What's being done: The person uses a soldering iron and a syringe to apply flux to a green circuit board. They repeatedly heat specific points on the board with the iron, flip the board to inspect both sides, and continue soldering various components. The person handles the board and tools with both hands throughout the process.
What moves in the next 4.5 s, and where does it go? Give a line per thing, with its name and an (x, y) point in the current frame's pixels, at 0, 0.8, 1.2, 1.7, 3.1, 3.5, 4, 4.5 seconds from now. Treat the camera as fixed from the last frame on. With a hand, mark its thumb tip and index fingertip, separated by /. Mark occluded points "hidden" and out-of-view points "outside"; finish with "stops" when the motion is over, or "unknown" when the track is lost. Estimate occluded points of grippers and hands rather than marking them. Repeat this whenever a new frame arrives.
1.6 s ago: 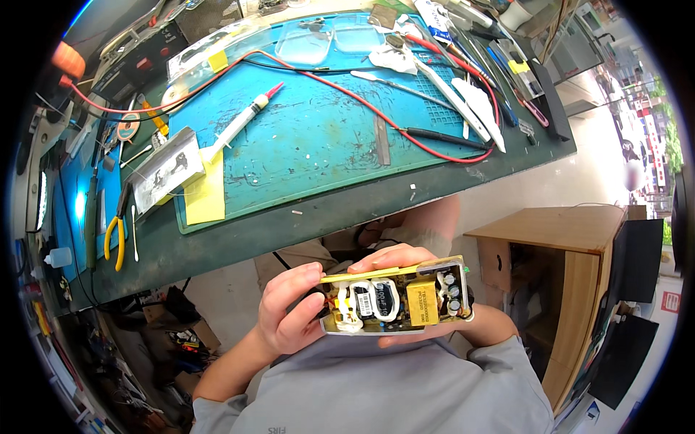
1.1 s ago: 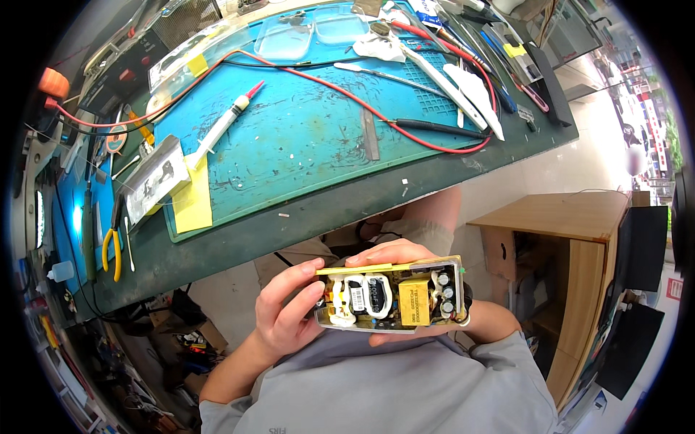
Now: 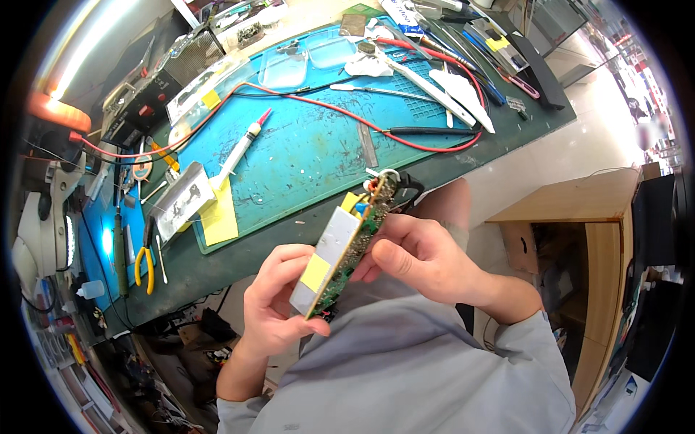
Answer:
green power supply circuit board: (346, 247) (328, 237) (328, 232) (322, 228) (320, 229) (319, 229) (386, 266) (386, 268)
left hand: (332, 339)/(315, 256) (277, 316)/(300, 235) (283, 318)/(289, 234) (268, 309)/(295, 229) (259, 306)/(301, 229) (278, 319)/(293, 237) (355, 320)/(348, 304) (338, 312)/(347, 300)
right hand: (381, 245)/(347, 239) (362, 246)/(347, 253) (361, 241)/(341, 246) (358, 236)/(338, 245) (356, 239)/(340, 247) (358, 240)/(336, 236) (407, 307)/(355, 225) (413, 306)/(350, 223)

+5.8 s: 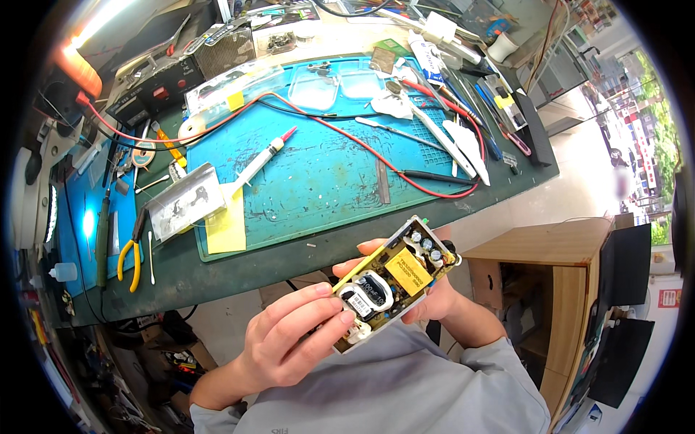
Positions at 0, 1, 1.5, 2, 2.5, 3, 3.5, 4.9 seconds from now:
green power supply circuit board: (387, 285) (326, 242) (317, 228) (315, 227) (314, 224) (315, 224) (314, 224) (312, 204)
left hand: (341, 325)/(347, 312) (301, 321)/(284, 252) (269, 290)/(276, 238) (265, 287)/(277, 237) (259, 278)/(281, 239) (261, 278)/(282, 240) (267, 282)/(280, 239) (295, 274)/(246, 200)
right hand: (410, 322)/(356, 240) (369, 276)/(349, 232) (364, 274)/(345, 231) (363, 275)/(342, 235) (362, 273)/(340, 234) (360, 273)/(341, 233) (358, 271)/(339, 231) (445, 191)/(438, 155)

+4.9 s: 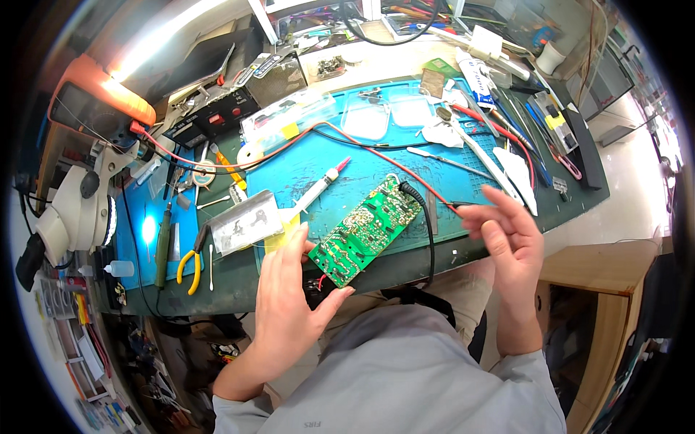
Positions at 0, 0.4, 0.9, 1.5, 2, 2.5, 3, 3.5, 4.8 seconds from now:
left hand: (345, 292)/(304, 226) (253, 265)/(251, 243) (285, 290)/(284, 267) (340, 303)/(323, 253) (253, 244)/(255, 229) (227, 237)/(214, 211) (231, 236)/(216, 210) (238, 227)/(219, 197) (252, 222)/(234, 195)
right hand: (489, 225)/(486, 188) (520, 213)/(517, 195) (515, 220)/(504, 206) (511, 219)/(500, 211) (511, 213)/(517, 199) (503, 212)/(505, 198) (530, 209)/(527, 202) (555, 187)/(548, 180) (487, 105)/(494, 96)

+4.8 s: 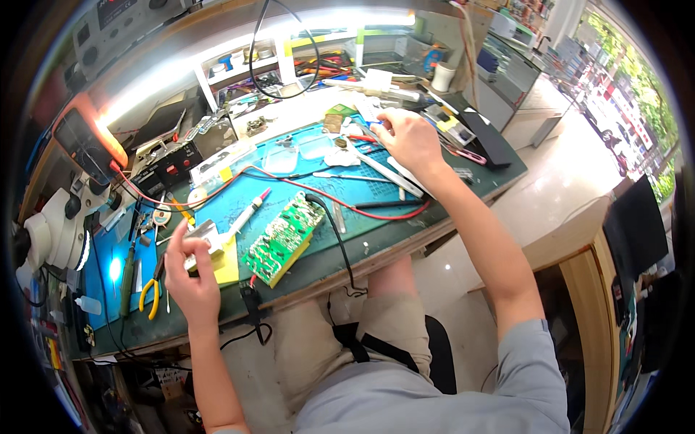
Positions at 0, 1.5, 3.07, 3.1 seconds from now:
slim silver metal hand tool: (372, 133) (317, 271) stops
left hand: (193, 248)/(179, 225) (287, 297)/(228, 250) stops
right hand: (372, 130)/(379, 121) (308, 280)/(295, 265) stops

